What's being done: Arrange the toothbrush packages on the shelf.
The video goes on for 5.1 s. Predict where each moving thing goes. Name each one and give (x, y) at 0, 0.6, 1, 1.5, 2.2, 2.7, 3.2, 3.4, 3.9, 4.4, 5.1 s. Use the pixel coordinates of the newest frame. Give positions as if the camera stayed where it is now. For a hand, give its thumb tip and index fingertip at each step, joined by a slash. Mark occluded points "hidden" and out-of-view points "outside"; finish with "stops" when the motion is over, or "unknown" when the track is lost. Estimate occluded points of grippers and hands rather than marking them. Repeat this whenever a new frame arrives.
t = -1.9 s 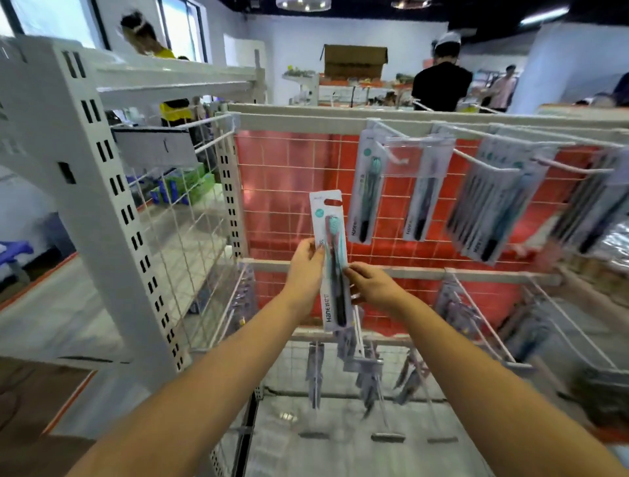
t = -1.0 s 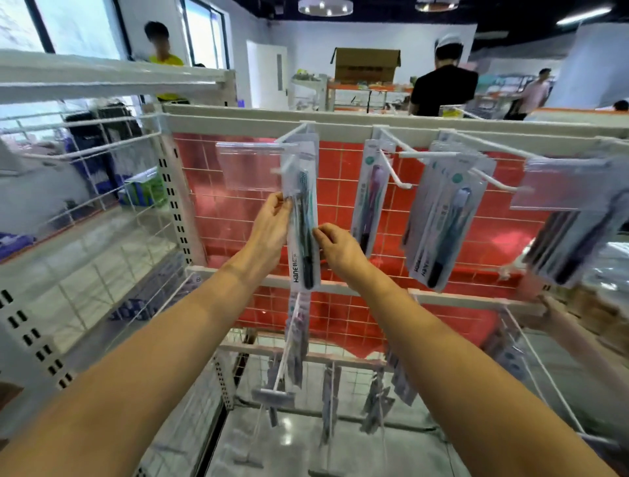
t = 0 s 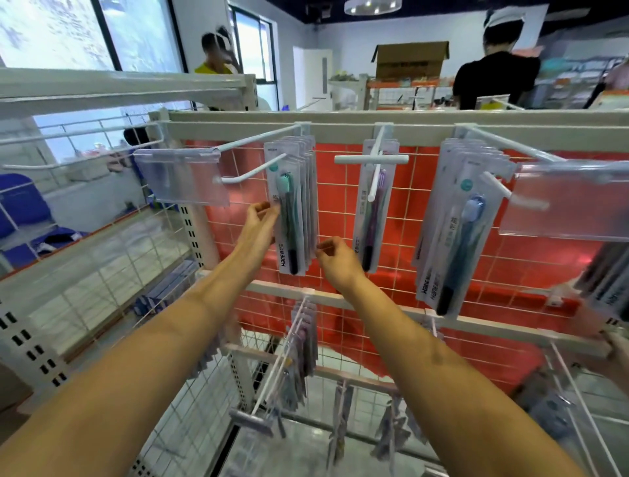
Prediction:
left hand: (281, 203)/(275, 205) (316, 232)/(278, 212) (297, 232)/(273, 223) (306, 274)/(287, 254) (348, 287)/(357, 276) (408, 349)/(409, 342) (478, 361)/(471, 354) (534, 366)/(523, 358) (578, 346)/(559, 334) (611, 297)/(583, 278) outside
right hand: (319, 251)/(317, 247) (306, 277)/(312, 255) (328, 302)/(335, 283) (362, 315)/(363, 303) (414, 317)/(411, 311) (481, 382)/(481, 386) (564, 381)/(558, 379) outside/(624, 380) outside outside outside

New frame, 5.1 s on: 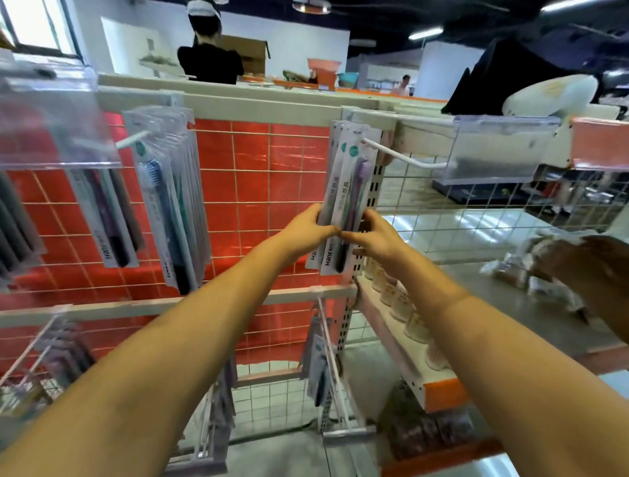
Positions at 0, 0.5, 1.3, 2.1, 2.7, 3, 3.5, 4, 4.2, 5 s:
purple toothbrush package: (351, 204) (353, 210) (371, 233) (399, 234) (437, 214) (430, 216) (345, 289) (163, 377) (33, 425) (28, 381)
purple toothbrush package: (334, 197) (336, 198) (346, 215) (304, 214) (308, 260) (303, 261) (251, 294) outside outside outside
left hand: (340, 228)/(337, 210) (342, 239)/(338, 215) (339, 221)/(352, 221) (291, 227)/(304, 224) (291, 263)/(304, 261) (290, 264)/(302, 259) (279, 308)/(275, 299) (4, 432)/(37, 421) outside outside
right hand: (338, 233)/(344, 216) (340, 240)/(343, 220) (363, 265)/(359, 236) (406, 267)/(400, 245) (441, 239)/(439, 220) (433, 231)/(449, 223) (323, 295)/(318, 277) (114, 394)/(135, 360) outside outside/(6, 372)

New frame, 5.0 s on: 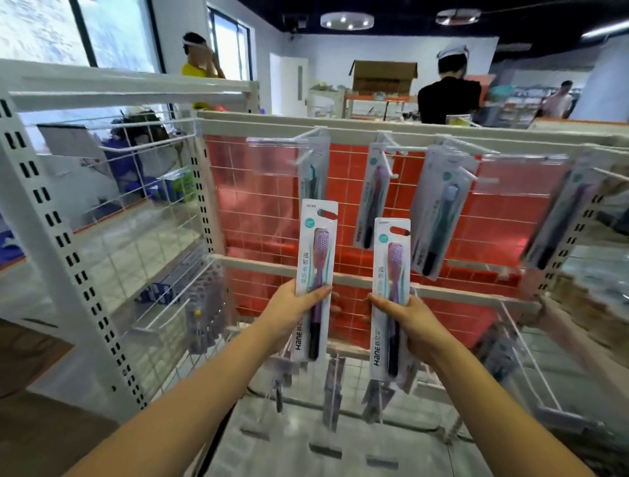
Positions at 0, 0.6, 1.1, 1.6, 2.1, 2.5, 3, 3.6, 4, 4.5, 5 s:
purple toothbrush package: (391, 299) (419, 278) (409, 272) (384, 232) (377, 208) (382, 210) (375, 205) stops
purple toothbrush package: (314, 280) (366, 217) (374, 205) (374, 175) (359, 213) (362, 208) hidden hidden hidden hidden hidden
left hand: (330, 289)/(332, 284) (382, 225)/(380, 225) (387, 216)/(388, 218) (381, 220)/(382, 227) (367, 239)/(365, 238) (355, 252)/(353, 247) (358, 292)/(358, 291) (482, 296)/(485, 300) (530, 250)/(534, 250) (539, 244)/(517, 231) (579, 217)/(551, 201)
right hand: (366, 296)/(365, 293) (398, 279)/(394, 277) (388, 273)/(384, 270) (367, 239)/(368, 242) (359, 214)/(359, 217) (365, 209)/(363, 212) (357, 258)/(365, 258) (503, 298)/(498, 296) (567, 278)/(566, 274) (552, 255)/(563, 246) (539, 247)/(548, 234)

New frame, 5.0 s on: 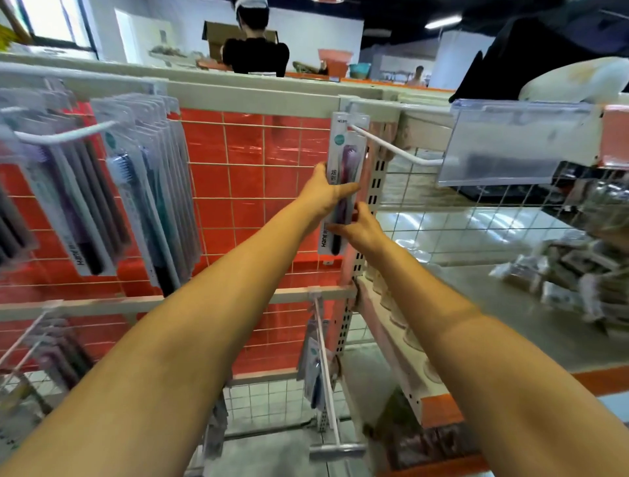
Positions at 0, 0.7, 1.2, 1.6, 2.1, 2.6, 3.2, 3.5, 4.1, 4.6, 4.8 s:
purple toothbrush package: (344, 187) (344, 201) (341, 223) (295, 248) (223, 282) (105, 338) (55, 323) (72, 283) (42, 217) (47, 217) (41, 218)
purple toothbrush package: hidden hidden (325, 210) (276, 239) (194, 277) outside outside (18, 197) (53, 176) (66, 180) (69, 176)
left hand: (357, 188)/(336, 171) (360, 196)/(347, 179) (358, 218)/(341, 197) (300, 257)/(290, 231) (193, 285)/(217, 275) outside/(4, 319) outside (37, 200)/(34, 209) (37, 200)/(43, 211) (52, 225)/(62, 217) (47, 224)/(61, 219)
right hand: (328, 229)/(341, 211) (330, 250)/(339, 227) (328, 274)/(331, 247) (284, 307)/(279, 275) (198, 353)/(189, 320) (83, 400)/(75, 372) (40, 380)/(47, 357) (61, 326)/(72, 306) (19, 242)/(47, 230) (21, 239)/(40, 224) (13, 237)/(29, 221)

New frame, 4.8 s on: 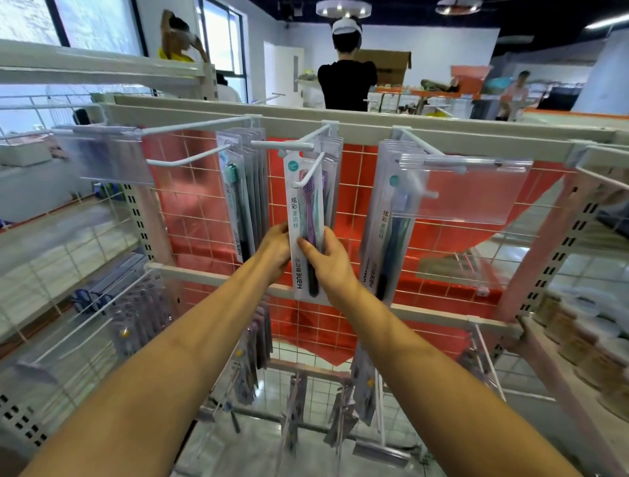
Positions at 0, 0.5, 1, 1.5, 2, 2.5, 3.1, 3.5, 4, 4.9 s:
purple toothbrush package: (308, 226) (319, 221) (323, 219) (323, 219) (323, 219) (323, 219) (323, 219) hidden hidden hidden
left hand: (304, 229)/(314, 228) (308, 232)/(315, 231) (283, 287)/(282, 279) (253, 290)/(254, 281) (202, 336)/(203, 334) (124, 401)/(126, 399) (172, 401)/(175, 396) (197, 412)/(199, 409) (214, 433)/(214, 424) (244, 426)/(235, 403)
right hand: (300, 239)/(303, 228) (307, 241)/(310, 235) (305, 311)/(312, 309) (302, 314)/(307, 293) (276, 364)/(287, 346) (229, 430)/(240, 415) (224, 442)/(234, 430) (228, 436)/(236, 425) (238, 447)/(245, 433) (253, 442)/(260, 429)

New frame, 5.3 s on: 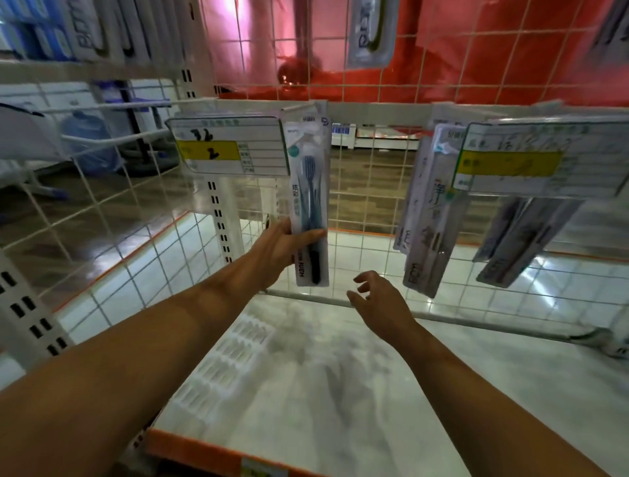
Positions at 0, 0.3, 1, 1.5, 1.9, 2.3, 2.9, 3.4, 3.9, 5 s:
blue toothbrush package: (310, 207) (307, 219) (275, 239) (324, 279) (341, 260) (331, 265) (334, 255) (340, 260) (347, 257) (333, 279)
yellow-headed white toothbrush package: (435, 226) (435, 226) (435, 226) (435, 226) (434, 217) (436, 222) (460, 251) (474, 295) (492, 322) (393, 303)
blue toothbrush package with tag: hidden hidden hidden hidden hidden (413, 217) (425, 231) (427, 259) (435, 279) (352, 292)
left hand: (322, 233)/(323, 221) (320, 236)/(326, 228) (285, 267)/(286, 250) (337, 310)/(338, 299) (357, 292)/(357, 278) (342, 295)/(346, 283) (338, 288)/(345, 276) (345, 296)/(351, 281) (354, 295)/(362, 276) (363, 317)/(374, 307)
right hand: (346, 289)/(353, 278) (356, 290)/(361, 279) (372, 289)/(374, 279) (435, 296)/(442, 287) (410, 252)/(433, 237) (402, 242)/(410, 229) (424, 269)/(425, 255) (433, 311)/(427, 284) (464, 369)/(440, 301) (359, 325)/(366, 293)

